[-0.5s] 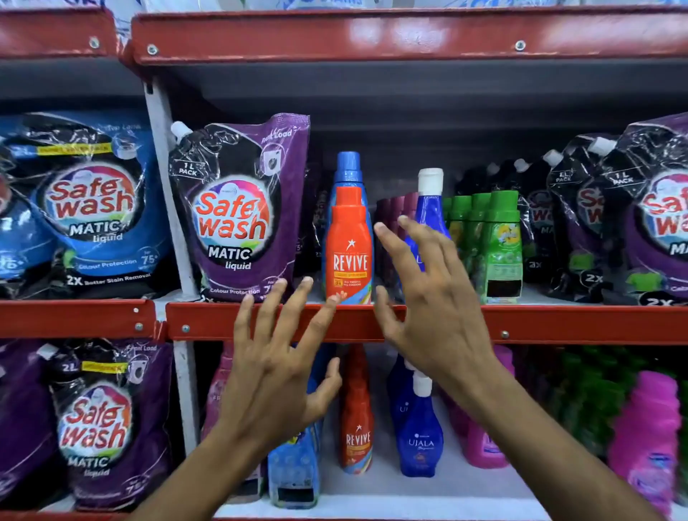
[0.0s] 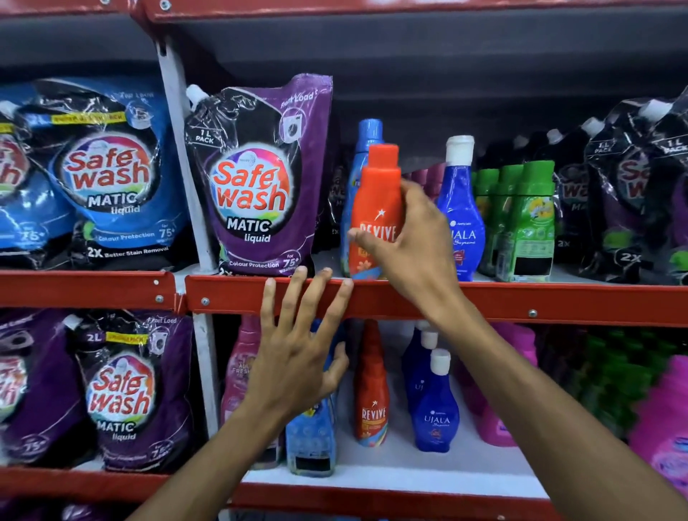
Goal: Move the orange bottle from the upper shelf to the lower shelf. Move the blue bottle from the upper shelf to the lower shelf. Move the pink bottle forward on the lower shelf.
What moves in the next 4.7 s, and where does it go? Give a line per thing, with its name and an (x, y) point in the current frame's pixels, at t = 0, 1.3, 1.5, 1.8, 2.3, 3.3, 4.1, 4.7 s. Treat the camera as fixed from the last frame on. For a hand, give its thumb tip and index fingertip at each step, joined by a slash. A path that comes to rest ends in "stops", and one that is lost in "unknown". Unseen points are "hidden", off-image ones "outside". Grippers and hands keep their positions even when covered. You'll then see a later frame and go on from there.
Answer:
orange Revive bottle: (377, 213) (374, 434) stops
blue Ujala bottle with white cap: (459, 215) (459, 215) (459, 215) (459, 215) (454, 214) (449, 426) stops
left hand: (338, 346)/(341, 278) (331, 338)/(340, 275) (343, 339)/(339, 276) (384, 339)/(377, 273) (390, 340)/(393, 274) (389, 335)/(391, 273) outside/(527, 473) outside/(490, 492)
right hand: (348, 231)/(390, 185) (356, 448)/(388, 396) (405, 380)/(422, 343) (448, 287)/(479, 228) (424, 249)/(479, 202) (424, 459)/(461, 413) (571, 484)/(627, 444) (613, 459)/(677, 452)

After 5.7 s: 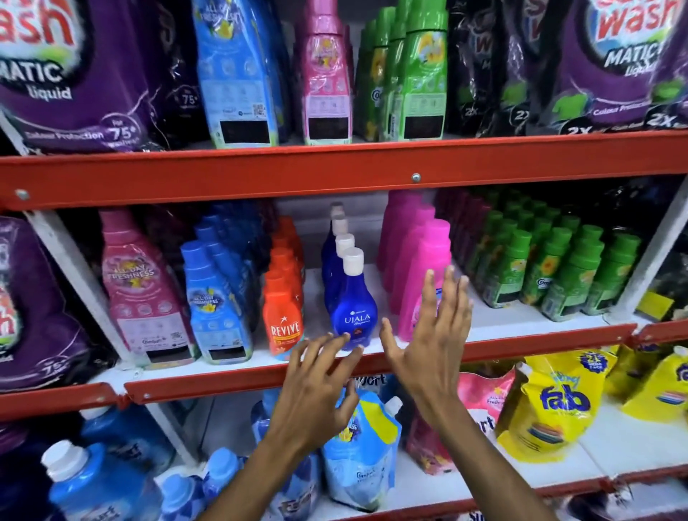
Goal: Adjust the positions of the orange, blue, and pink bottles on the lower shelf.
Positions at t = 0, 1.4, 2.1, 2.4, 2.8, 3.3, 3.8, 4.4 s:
left hand: (349, 383)/(357, 348) (289, 352)/(285, 342) (341, 336)/(336, 317) (340, 337)/(336, 319) (357, 340)/(350, 325) (414, 329)/(403, 308) (398, 336)/(395, 319) (337, 336)/(335, 314)
right hand: (387, 316)/(435, 271) (345, 348)/(339, 341) (376, 330)/(370, 312) (374, 331)/(371, 315) (435, 329)/(437, 319) (448, 322)/(442, 309) (451, 324)/(451, 309) (373, 333)/(372, 311)

